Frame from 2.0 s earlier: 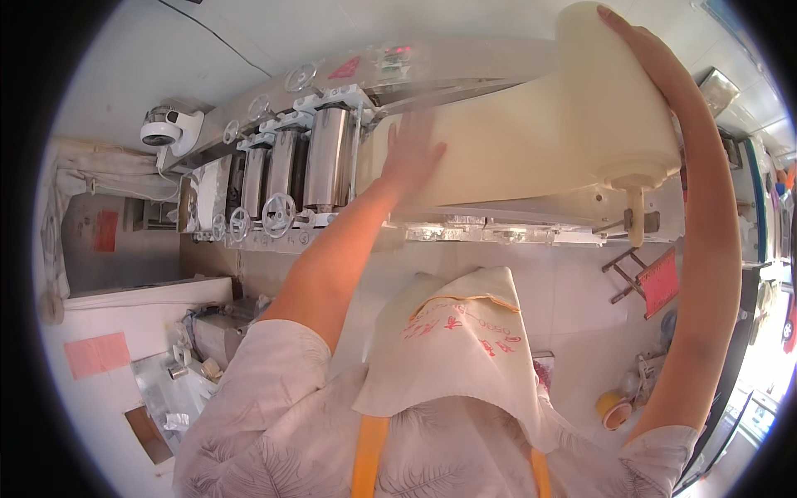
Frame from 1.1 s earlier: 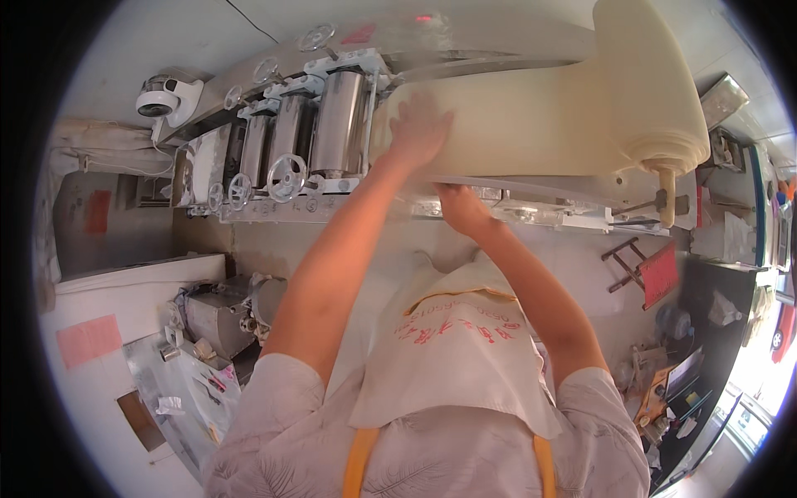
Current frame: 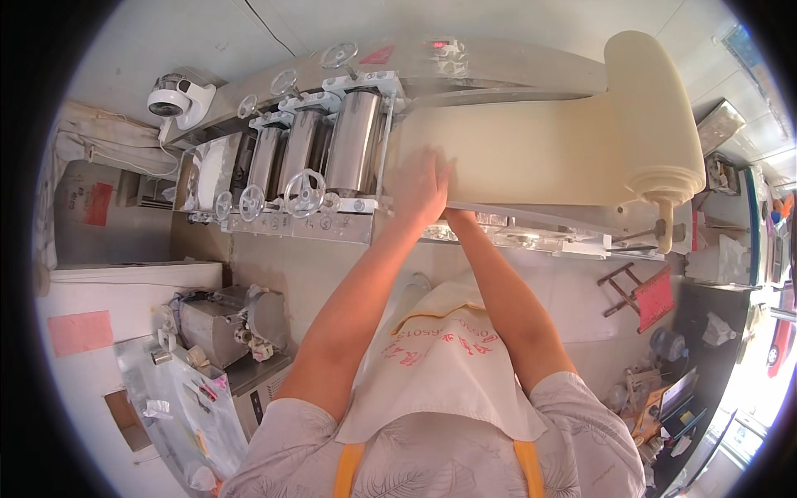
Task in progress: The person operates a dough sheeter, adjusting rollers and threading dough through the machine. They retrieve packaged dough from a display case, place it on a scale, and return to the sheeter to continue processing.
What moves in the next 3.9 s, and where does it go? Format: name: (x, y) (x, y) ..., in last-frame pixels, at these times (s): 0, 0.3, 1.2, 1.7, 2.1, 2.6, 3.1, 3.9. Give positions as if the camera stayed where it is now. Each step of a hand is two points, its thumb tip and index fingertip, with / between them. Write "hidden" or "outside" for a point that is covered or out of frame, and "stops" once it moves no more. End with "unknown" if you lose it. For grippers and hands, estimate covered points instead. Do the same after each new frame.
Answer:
pale dough sheet with rolled end: (554, 149) (553, 150) (565, 136) stops
left hand: (447, 170)/(434, 153) (449, 167)/(436, 155) (396, 188)/(396, 183) (394, 188)/(396, 182) (392, 187)/(396, 181) (384, 182)/(386, 176) (421, 146)/(435, 139) (367, 85)/(405, 92)
right hand: (428, 186)/(437, 163) (458, 172)/(449, 163) (454, 141)/(458, 117) (439, 172)/(435, 140) (402, 197)/(388, 172) (447, 168)/(449, 137) (445, 144)/(464, 117) (392, 153)/(410, 114)

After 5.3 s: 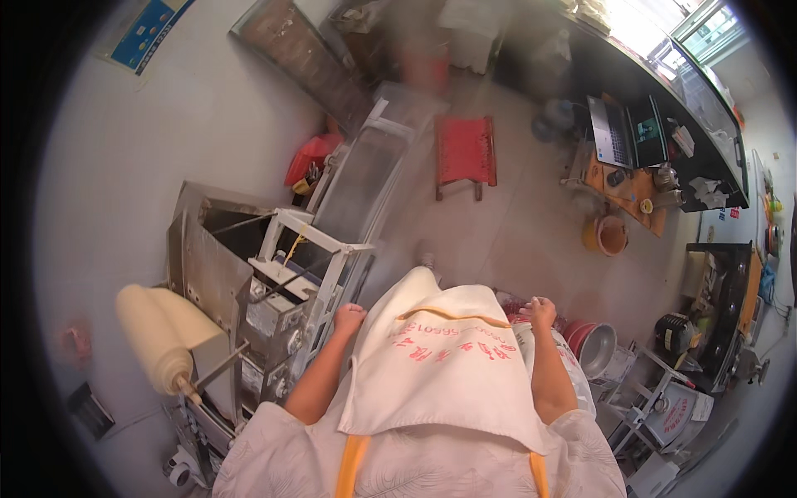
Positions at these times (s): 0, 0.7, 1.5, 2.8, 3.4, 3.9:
left hand: (362, 312)/(359, 311) (379, 222)/(377, 226) (392, 247)/(388, 251) (452, 342)/(457, 344) (456, 373)/(458, 372) (388, 423)/(391, 417)
right hand: (530, 297)/(530, 297) (552, 265)/(547, 270) (560, 222)/(558, 227) (477, 166)/(479, 166) (397, 233)/(395, 231) (270, 421)/(265, 424)

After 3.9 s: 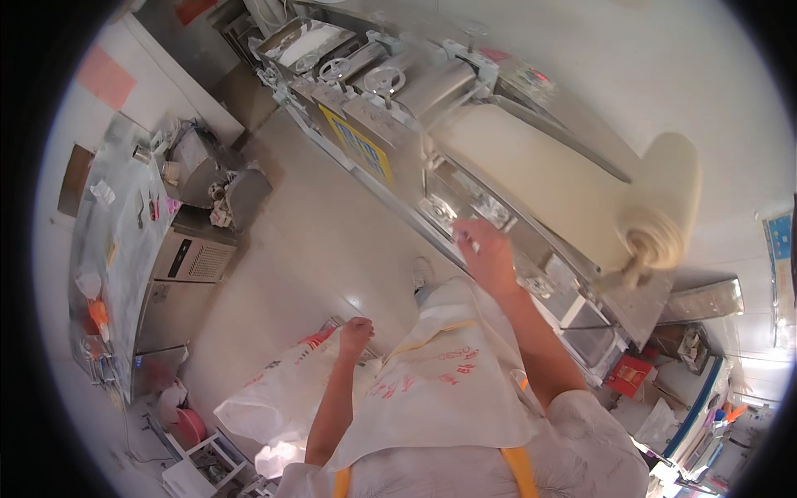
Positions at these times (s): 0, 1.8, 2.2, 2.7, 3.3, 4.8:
left hand: (367, 321)/(371, 322) (375, 62)/(382, 70) (369, 68)/(376, 74) (370, 73)/(375, 82) (364, 73)/(370, 81) (349, 80)/(353, 90)
right hand: (462, 239)/(456, 225) (452, 162)/(465, 157) (446, 159)/(463, 153) (447, 151)/(458, 150) (444, 157)/(456, 153) (447, 152)/(450, 151)

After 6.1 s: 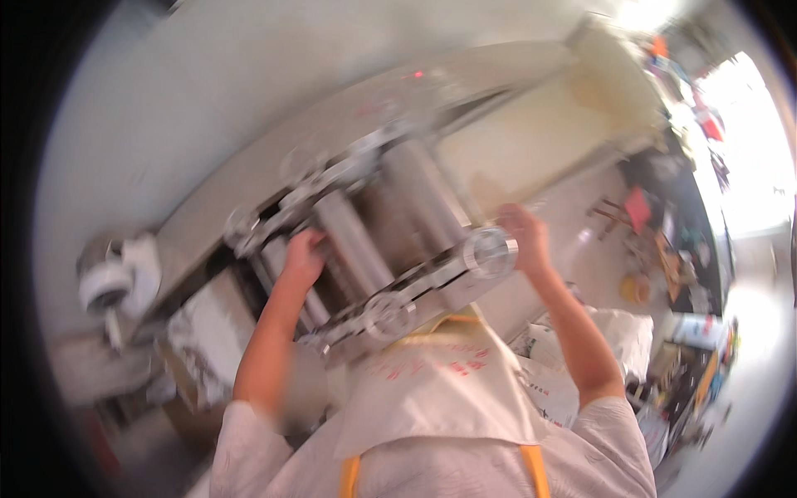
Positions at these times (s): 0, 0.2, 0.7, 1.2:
left hand: (326, 248)/(324, 241) (308, 235)/(312, 227) (339, 301)/(332, 297) (315, 234)/(325, 219)

